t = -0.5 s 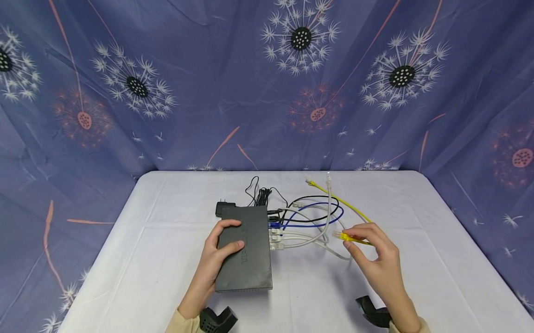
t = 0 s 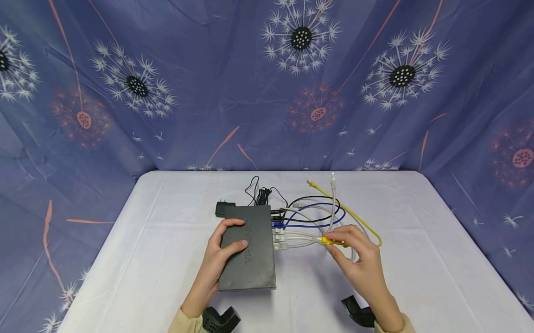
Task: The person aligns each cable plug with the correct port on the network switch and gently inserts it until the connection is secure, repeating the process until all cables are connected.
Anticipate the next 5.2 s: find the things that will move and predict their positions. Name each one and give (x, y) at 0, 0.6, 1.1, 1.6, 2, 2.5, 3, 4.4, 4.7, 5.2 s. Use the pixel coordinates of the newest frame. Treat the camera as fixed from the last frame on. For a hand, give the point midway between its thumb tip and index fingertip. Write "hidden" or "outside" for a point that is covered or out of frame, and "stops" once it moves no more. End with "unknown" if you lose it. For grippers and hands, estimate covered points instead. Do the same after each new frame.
dark gray network switch: (249, 248) (250, 248) (252, 248) (253, 248) (253, 248) (252, 250) (253, 252) (257, 255) (258, 258) (259, 262)
yellow ethernet cable: (365, 225) (359, 228) (356, 230) (356, 232) (355, 232) (353, 234) (354, 235) (357, 236) stops
left hand: (250, 232) (252, 233) (253, 233) (255, 233) (254, 233) (255, 235) (257, 235) (260, 240) (262, 242) (263, 245)
right hand: (331, 243) (307, 254) (297, 256) (294, 258) (293, 259) (291, 261) (293, 261) (297, 262) (301, 255) (301, 254)

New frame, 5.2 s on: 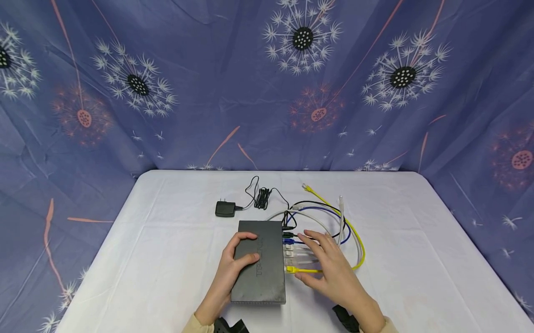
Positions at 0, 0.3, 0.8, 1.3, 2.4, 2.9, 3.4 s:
dark gray network switch: (259, 262) (260, 264) (262, 273) (261, 279) stops
left hand: (263, 245) (264, 248) (266, 257) (265, 261) (267, 265) (267, 265) (264, 268)
right hand: (302, 254) (313, 257) (317, 264) (315, 270) (309, 279) stops

